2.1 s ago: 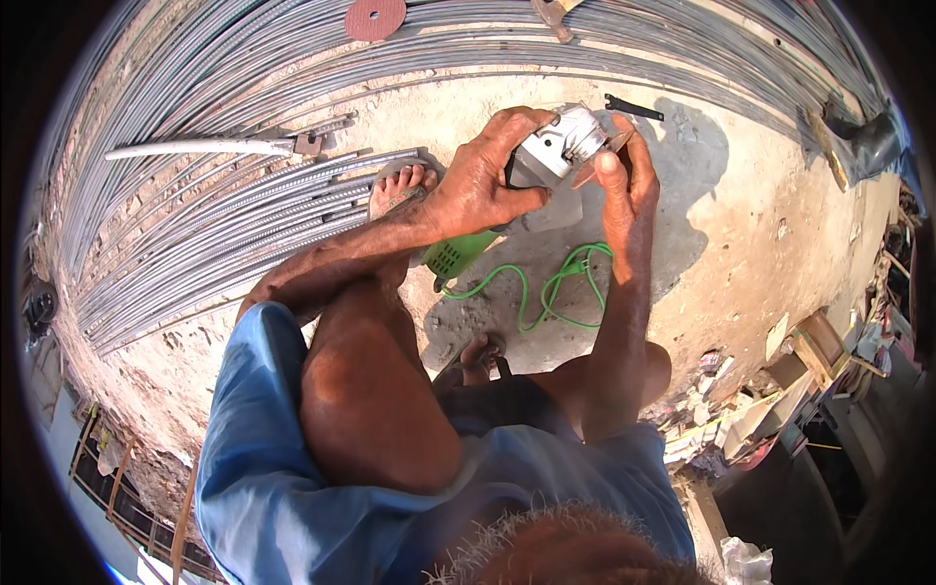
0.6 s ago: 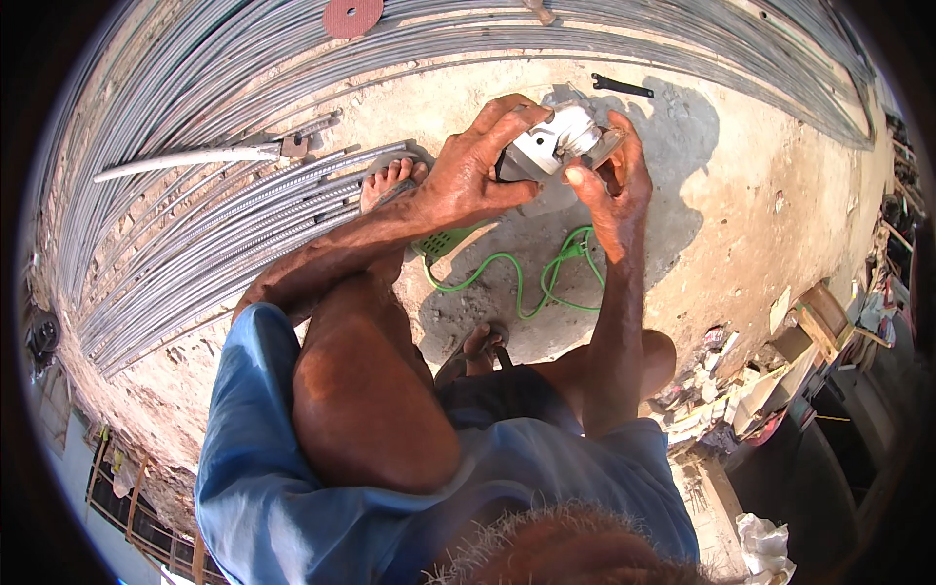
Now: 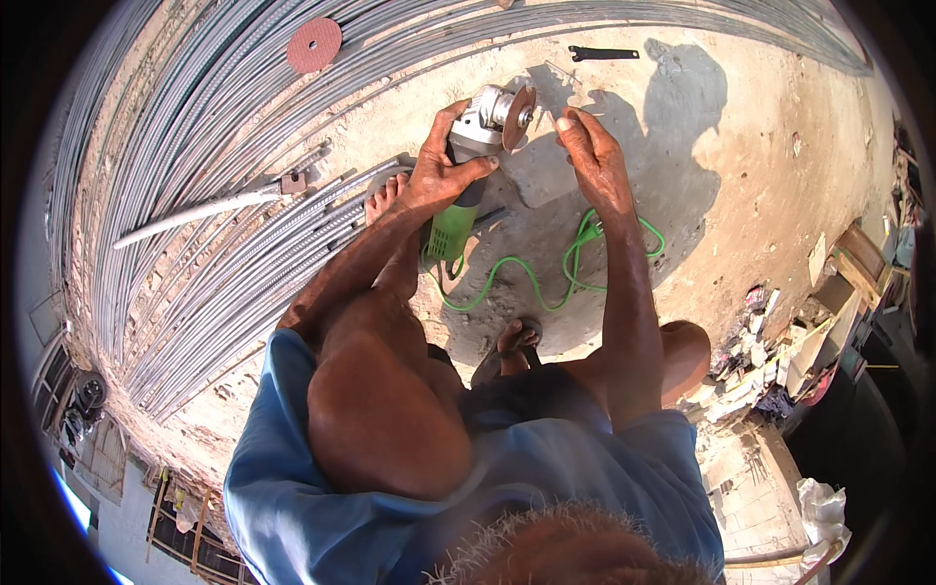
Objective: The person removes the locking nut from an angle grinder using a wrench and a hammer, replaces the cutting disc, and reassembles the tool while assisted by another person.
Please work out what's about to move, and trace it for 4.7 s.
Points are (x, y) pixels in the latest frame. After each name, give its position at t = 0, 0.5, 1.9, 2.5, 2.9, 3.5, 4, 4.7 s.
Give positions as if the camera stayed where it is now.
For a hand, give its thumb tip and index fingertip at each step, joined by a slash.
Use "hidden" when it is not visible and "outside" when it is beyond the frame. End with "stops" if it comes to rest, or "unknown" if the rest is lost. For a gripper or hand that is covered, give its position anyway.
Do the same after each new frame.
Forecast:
green angle grinder with cutting disc: (471, 164) (454, 157) (503, 111) (512, 114) (517, 118) (516, 122) (512, 116) (515, 130)
long metal nail: (559, 70) (559, 70) (559, 70) hidden hidden hidden hidden (775, 63)
left hand: (495, 164)/(477, 104) (474, 139)/(449, 86) (532, 96)/(512, 43) (531, 107)/(514, 50) (540, 112)/(525, 55) (541, 118)/(523, 64) (535, 115)/(515, 68) (531, 123)/(490, 78)
right hand: (566, 121)/(566, 109) (483, 186)/(498, 160) (547, 151)/(555, 156) (573, 76)/(571, 69) (578, 93)/(582, 84) (724, 395)/(727, 393) (813, 208)/(814, 208) (774, 76)/(761, 69)

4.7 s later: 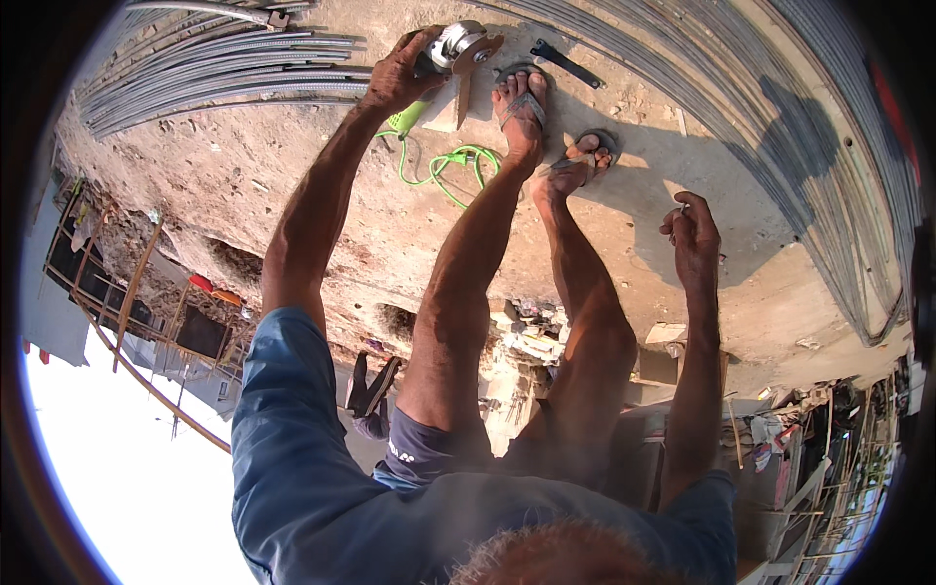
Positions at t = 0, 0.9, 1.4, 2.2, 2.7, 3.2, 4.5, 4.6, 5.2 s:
green angle grinder with cutting disc: (429, 76) (436, 76) (449, 66) (433, 74) (437, 71) (437, 73) (424, 79) (423, 81) (428, 73)
long metal nail: (682, 209) (562, 7) outside (511, 9) (504, 6) (513, 0) (470, 8) (462, 7) (477, 6)
left hand: (448, 76)/(444, 29) (461, 78)/(448, 25) (462, 59)/(454, 12) (454, 70)/(436, 14) (453, 67)/(434, 8) (456, 66)/(435, 9) (455, 61)/(432, 6) (452, 63)/(429, 7) (455, 60)/(422, 6)
right hand: (677, 212)/(675, 197) outside outside (525, 9)/(516, 7) (496, 24)/(499, 13) (502, 22)/(498, 12) (476, 27)/(464, 16) (469, 25)/(455, 15) (476, 25)/(467, 15)

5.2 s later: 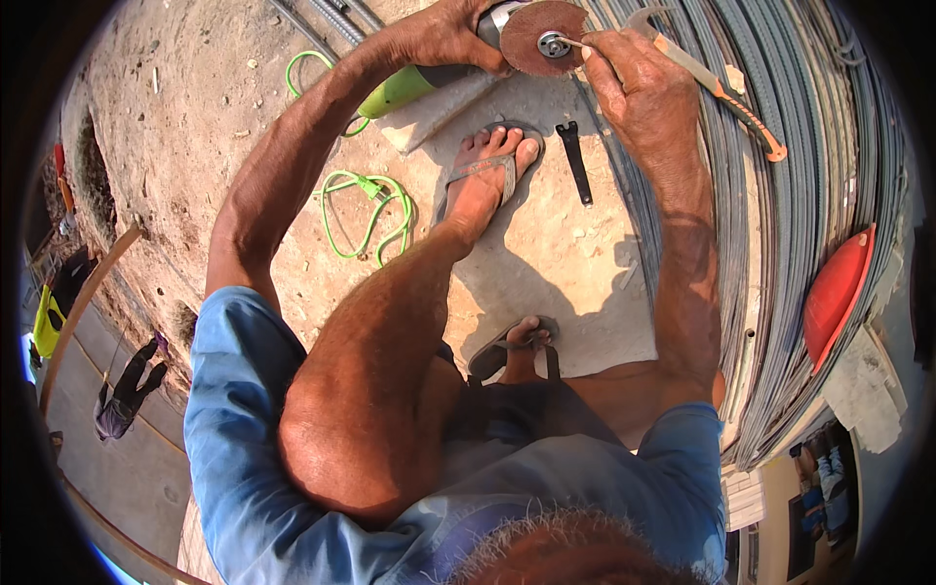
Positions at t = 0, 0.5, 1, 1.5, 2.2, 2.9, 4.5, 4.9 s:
long metal nail: (576, 44) (586, 44) (572, 36) (565, 35) (569, 31) (573, 27) (582, 20) (572, 17)
right hand: (587, 57)/(588, 41) (572, 47)/(579, 41) (579, 44)/(578, 37) (569, 42)/(572, 27) (546, 26)/(544, 16) (582, 36)/(583, 28) (572, 35)/outside (649, 81)/(669, 53)

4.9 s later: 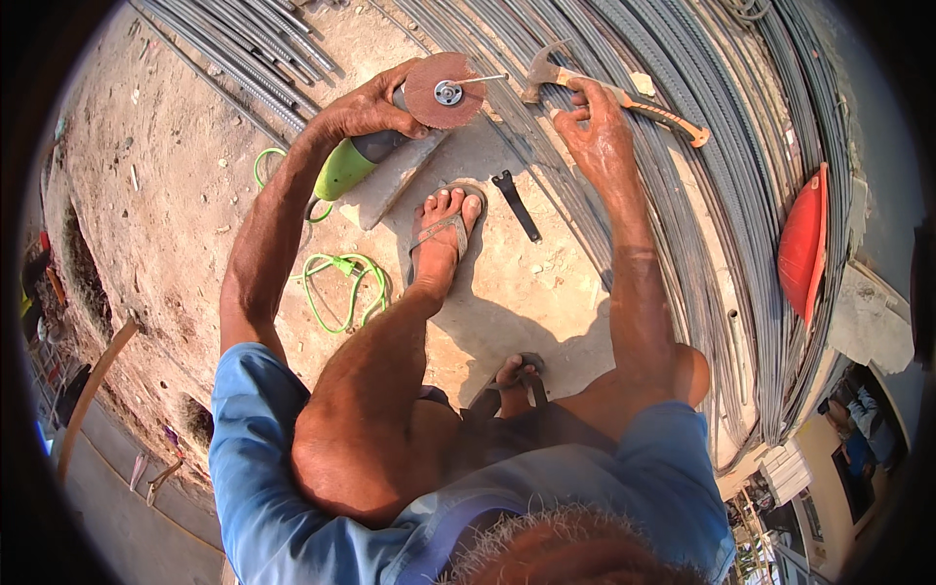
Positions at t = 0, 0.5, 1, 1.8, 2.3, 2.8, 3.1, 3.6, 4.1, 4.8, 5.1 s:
green angle grinder with cutting disc: (385, 137) (383, 138) (381, 142) (412, 149) (395, 153) (395, 155) (393, 154) (389, 153) (383, 162) (380, 157) (374, 157)
long metal nail: (480, 79) (485, 80) (479, 86) (550, 147) (542, 149) (547, 150) (549, 152) (551, 167) (547, 169) (544, 165) (541, 161)
claw hammer with orange and black handle: (624, 99) (616, 102) (583, 165) (591, 187) (580, 187) (576, 184) (575, 188) (581, 207) (574, 205) stops
left hand: (421, 139)/(443, 72) (423, 136)/(446, 78) (420, 138)/(442, 79) (440, 149)/(445, 97) (440, 145)/(432, 100) (429, 152)/(428, 96) (430, 151)/(429, 96) (427, 146)/(422, 87) (417, 154)/(419, 88) (415, 148)/(422, 85) (409, 143)/(417, 83)
right hand: (557, 117)/(570, 84) (598, 106)/(602, 81) (560, 145)/(560, 142) (580, 159)/(579, 165) (569, 164)/(565, 165) (568, 161)/(565, 164) (567, 163)/(567, 166) (576, 174)/(576, 182) (566, 175)/(569, 185) (570, 172)/(571, 183) (573, 169)/(571, 180)

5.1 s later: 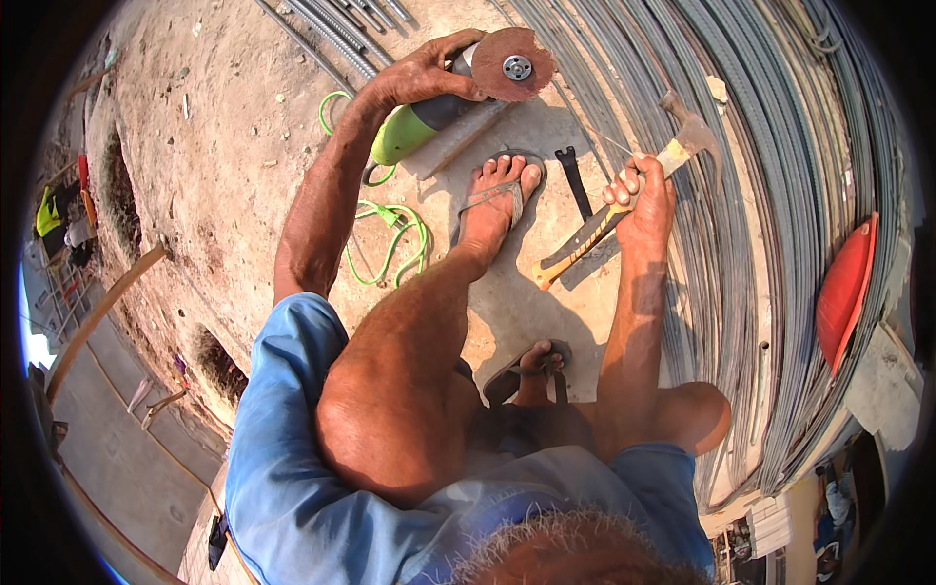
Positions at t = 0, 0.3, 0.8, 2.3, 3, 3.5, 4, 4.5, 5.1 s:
long metal nail: (611, 142) (612, 143) (607, 142) (598, 142) (601, 142) (604, 142) (632, 152) (631, 163) (647, 167)
claw hammer with orange and black handle: (638, 190) (638, 192) (634, 191) (626, 192) (626, 192) (629, 190) (639, 205) (638, 208) (639, 220)
right hand: (642, 155)/(638, 167) (641, 156)/(635, 166) (635, 156)/(629, 165) (629, 153)/(626, 168) (630, 155)/(626, 169) (632, 155)/(628, 167) (658, 163)/(652, 177) (651, 176)/(644, 181) (663, 171)/(660, 186)

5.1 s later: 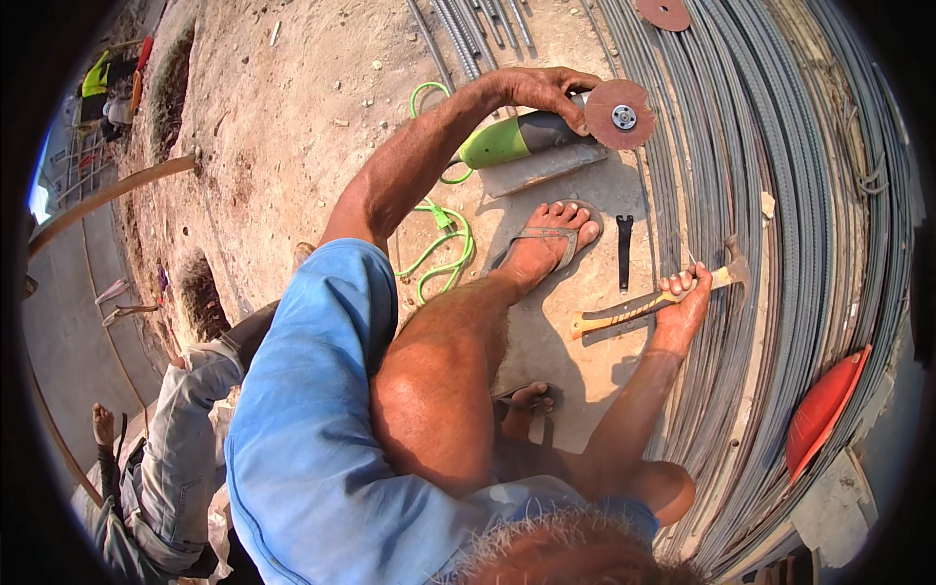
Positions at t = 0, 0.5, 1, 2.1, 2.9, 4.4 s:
green angle grinder with cutting disc: (544, 130) (558, 151) (550, 142) stops
long metal nail: (689, 254) (684, 249) (678, 243) stops
left hand: (583, 138)/(616, 100) (585, 165)/(615, 119) (586, 150)/(606, 101) stops
right hand: (701, 262)/(694, 274) (699, 259)/(694, 270) (697, 256)/(691, 266) (693, 252)/(687, 257) (690, 253)/(683, 261) (686, 248)/(681, 259)

